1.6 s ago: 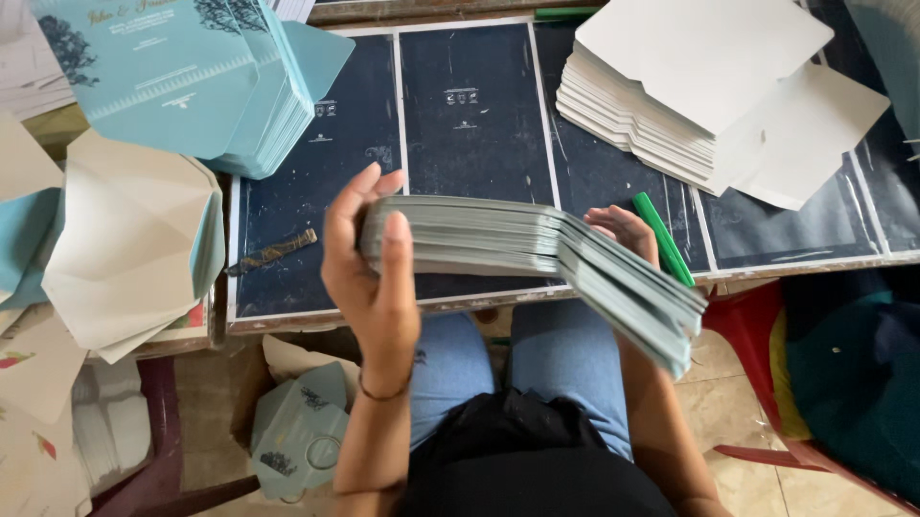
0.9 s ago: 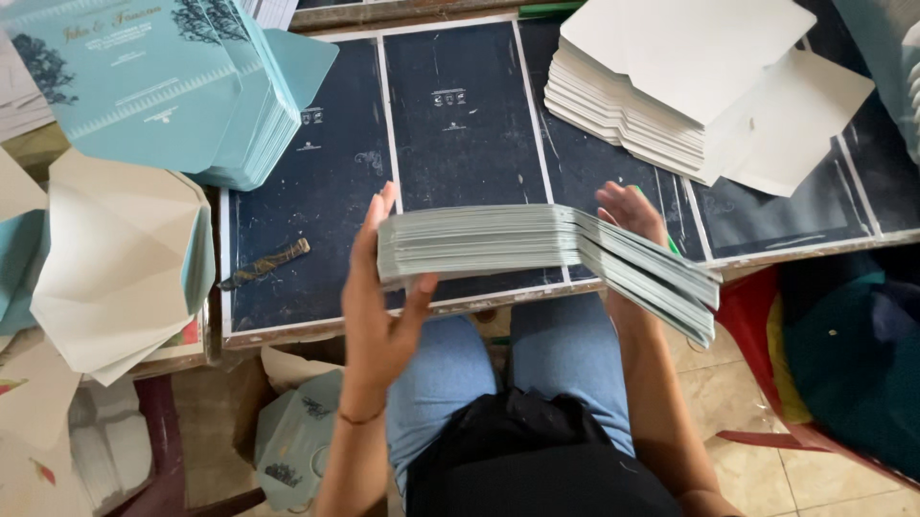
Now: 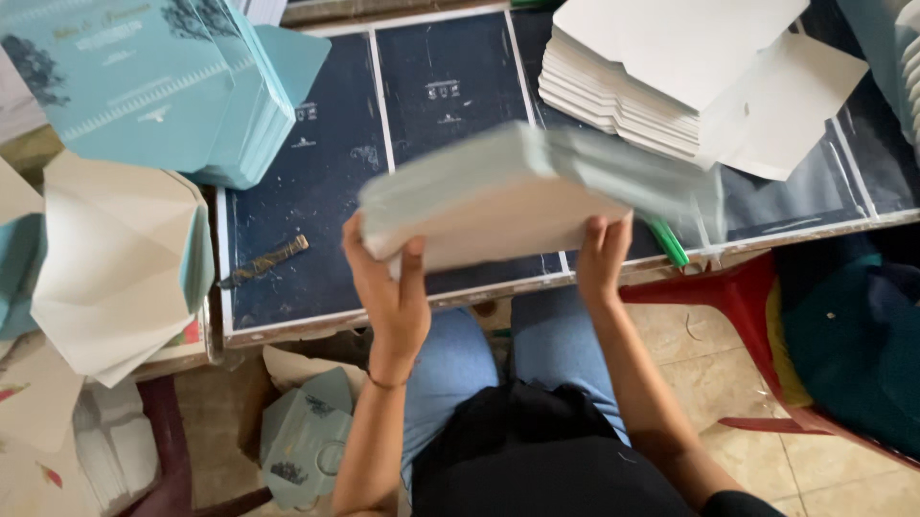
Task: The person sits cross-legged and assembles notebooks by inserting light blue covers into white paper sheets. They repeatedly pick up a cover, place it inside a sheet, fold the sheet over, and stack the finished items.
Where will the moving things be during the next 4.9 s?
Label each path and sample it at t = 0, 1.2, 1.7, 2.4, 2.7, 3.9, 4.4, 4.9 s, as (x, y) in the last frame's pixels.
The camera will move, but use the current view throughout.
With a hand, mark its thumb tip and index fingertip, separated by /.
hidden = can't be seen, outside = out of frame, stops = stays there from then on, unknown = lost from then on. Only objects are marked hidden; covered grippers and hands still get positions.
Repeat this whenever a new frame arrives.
stack of blue-and-white envelope blanks: (517, 198) (479, 256) (475, 252) (474, 263) (472, 261) (466, 269) (465, 258) (472, 262)
left hand: (421, 252)/(374, 219) (489, 308)/(493, 262) (490, 310)/(484, 257) (498, 271)/(512, 253) (509, 312)/(499, 258) (484, 296)/(500, 265) (477, 281)/(497, 250) (504, 245)/(513, 241)
right hand: (604, 221)/(597, 217) (551, 213)/(566, 184) (488, 265)/(505, 222) (549, 227)/(569, 188) (533, 222)/(554, 189) (543, 219)/(565, 183) (501, 250)/(490, 216) (550, 223)/(564, 185)

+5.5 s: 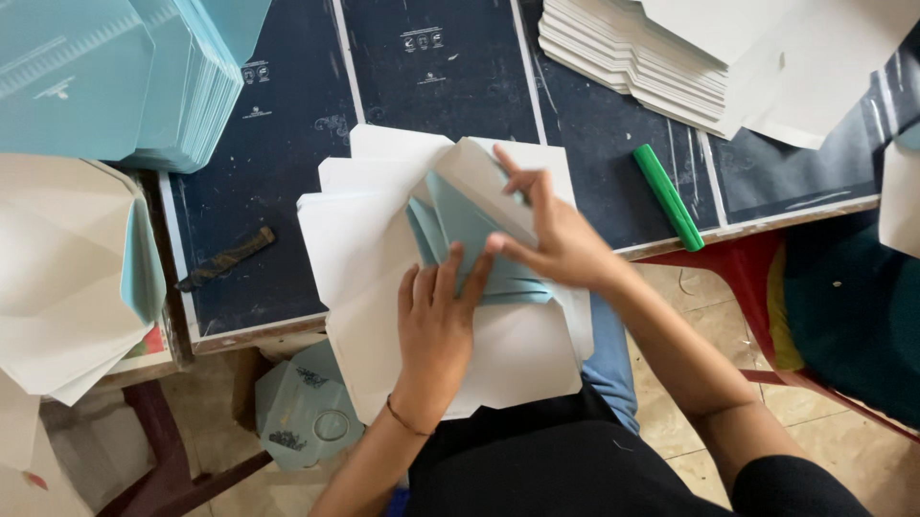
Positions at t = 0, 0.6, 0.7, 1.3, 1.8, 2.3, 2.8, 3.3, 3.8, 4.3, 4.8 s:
stack of blue-and-white envelope blanks: (457, 261) (463, 259) (472, 253) (484, 291) (473, 242) (472, 242) (468, 250) (465, 254) (464, 256) stops
small batch of envelope blanks: hidden hidden hidden (415, 83) (405, 50) stops
left hand: (471, 289)/(490, 260) (522, 212)/(529, 208) (532, 197)/(548, 187) (410, 294)/(383, 267) (497, 296)/(496, 258) (495, 284)/(453, 231) (499, 269)/(503, 242) (489, 297)/(472, 258) (488, 288)/(515, 231) (475, 283)/(487, 259) (484, 322)/(473, 271)
right hand: (492, 247)/(515, 199) (554, 254)/(569, 215) (553, 256)/(569, 216) outside (557, 193)/(569, 155) (458, 290)/(473, 227) (551, 200)/(569, 156) (478, 263)/(508, 213) (544, 200)/(559, 148) (549, 197)/(569, 159) (471, 275)/(471, 215)

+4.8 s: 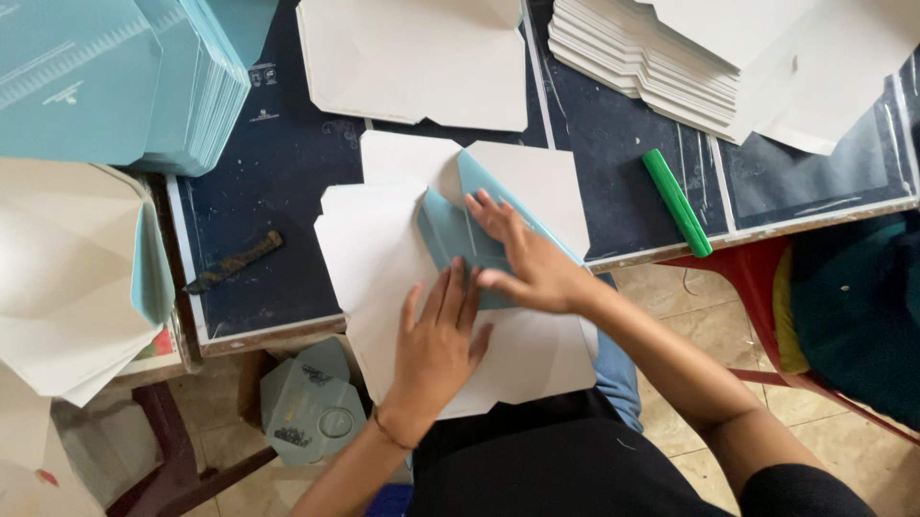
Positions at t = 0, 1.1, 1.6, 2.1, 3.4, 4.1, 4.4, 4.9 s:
stack of blue-and-white envelope blanks: (466, 266) (484, 271) (481, 246) (480, 247) (477, 252) (469, 262) stops
left hand: (491, 329)/(481, 279) (453, 279)/(438, 258) (502, 301)/(504, 263) (506, 295)/(498, 263) (493, 276)/(514, 241) (498, 298)/(504, 268) (502, 299)/(477, 270) (492, 248)/(512, 236)

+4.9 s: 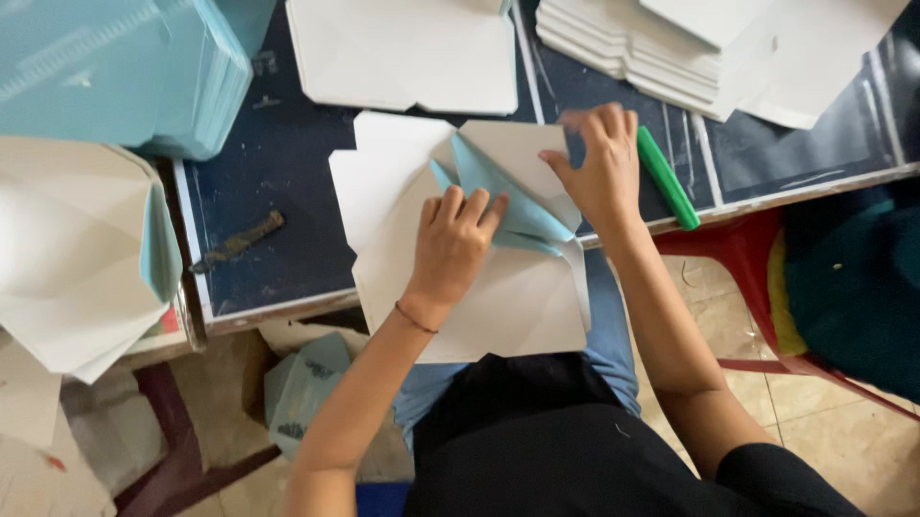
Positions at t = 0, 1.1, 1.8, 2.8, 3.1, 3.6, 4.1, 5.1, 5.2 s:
stack of blue-and-white envelope blanks: (466, 236) (475, 236) (484, 233) (475, 221) (473, 226) (467, 239) (465, 235) (458, 253) (457, 252)
left hand: (486, 223)/(504, 211) (524, 177)/(523, 177) (476, 240)/(472, 209) (499, 262)/(456, 206) (495, 258)/(515, 211) (505, 275)/(501, 237) (488, 270)/(470, 244) (476, 259)/(489, 238) (472, 264)/(487, 241)
right hand: (545, 168)/(568, 130) (546, 241)/(550, 206) unknown

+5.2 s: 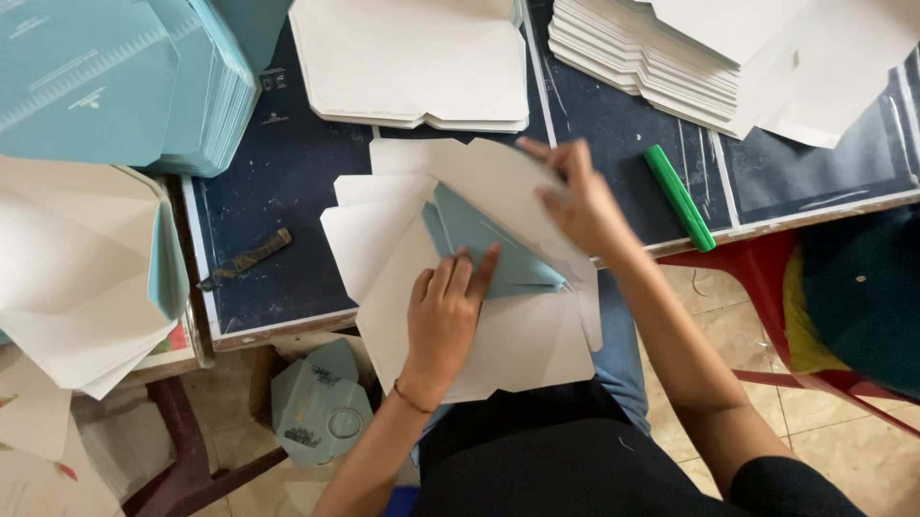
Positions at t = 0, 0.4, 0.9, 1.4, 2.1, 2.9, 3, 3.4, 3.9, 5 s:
stack of blue-and-white envelope blanks: (466, 270) (464, 270) (469, 269) (440, 82) (423, 61) (495, 252) (477, 250) (490, 263) (489, 293) (469, 243)
left hand: (481, 283)/(496, 260) (481, 293)/(486, 269) (490, 224)/(501, 221) (391, 253)/(361, 236) (357, 246)/(321, 223) (381, 317)/(352, 244) (385, 302)/(355, 236) (386, 289)/(353, 240) (374, 302)/(360, 243) (491, 397)/(476, 419)
right hand: (531, 204)/(551, 179) (469, 294)/(477, 202) (536, 277)/(552, 208) (552, 62)/(556, 35) (494, 61)/outside (653, 198)/(640, 164) (633, 207)/(630, 161) (601, 225)/(592, 181) (586, 237)/(598, 176) (471, 176)/(521, 164)

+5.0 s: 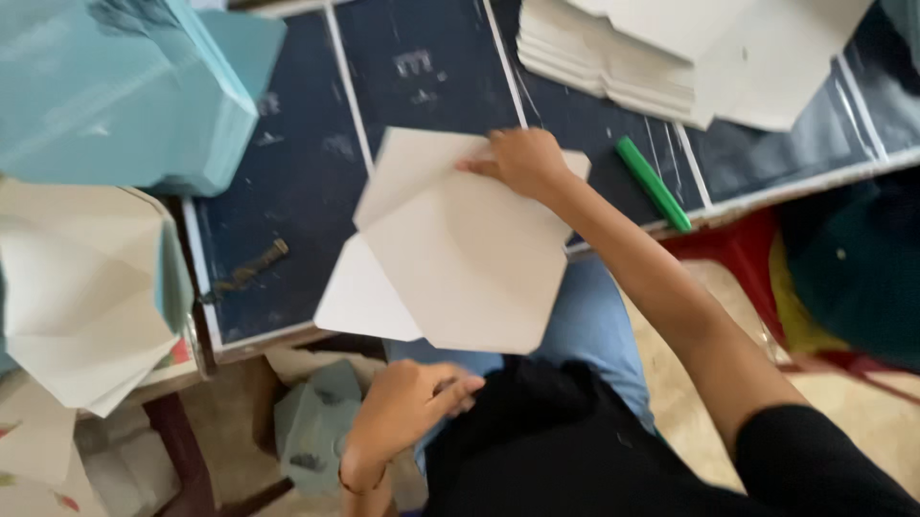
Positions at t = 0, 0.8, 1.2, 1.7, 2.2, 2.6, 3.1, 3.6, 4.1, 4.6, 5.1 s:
stack of blue-and-white envelope blanks: (457, 241) (448, 244) (447, 245) (446, 246) (442, 253) (439, 251) (445, 246) (452, 236) (451, 244) (447, 242) (443, 251)
left hand: (483, 379)/(471, 405) (491, 283)/(481, 251) (489, 282)/(476, 246) (487, 274)/(505, 221) (492, 272)/(496, 233) (492, 275)/(484, 244) (487, 242)/(467, 198) (485, 260)/(480, 229) (506, 271)/(505, 236) (484, 260)/(442, 212) (485, 256)/(498, 220)
right hand: (454, 176)/(502, 164) (552, 189)/(574, 161) (503, 205)/(501, 193) (527, 213)/(527, 173) (551, 201)/(575, 164) (454, 239)/(475, 209) (528, 241)/(528, 211) (518, 10)/outside (550, 192)/(575, 161) (452, 253)/(468, 214) (550, 203)/(572, 166)

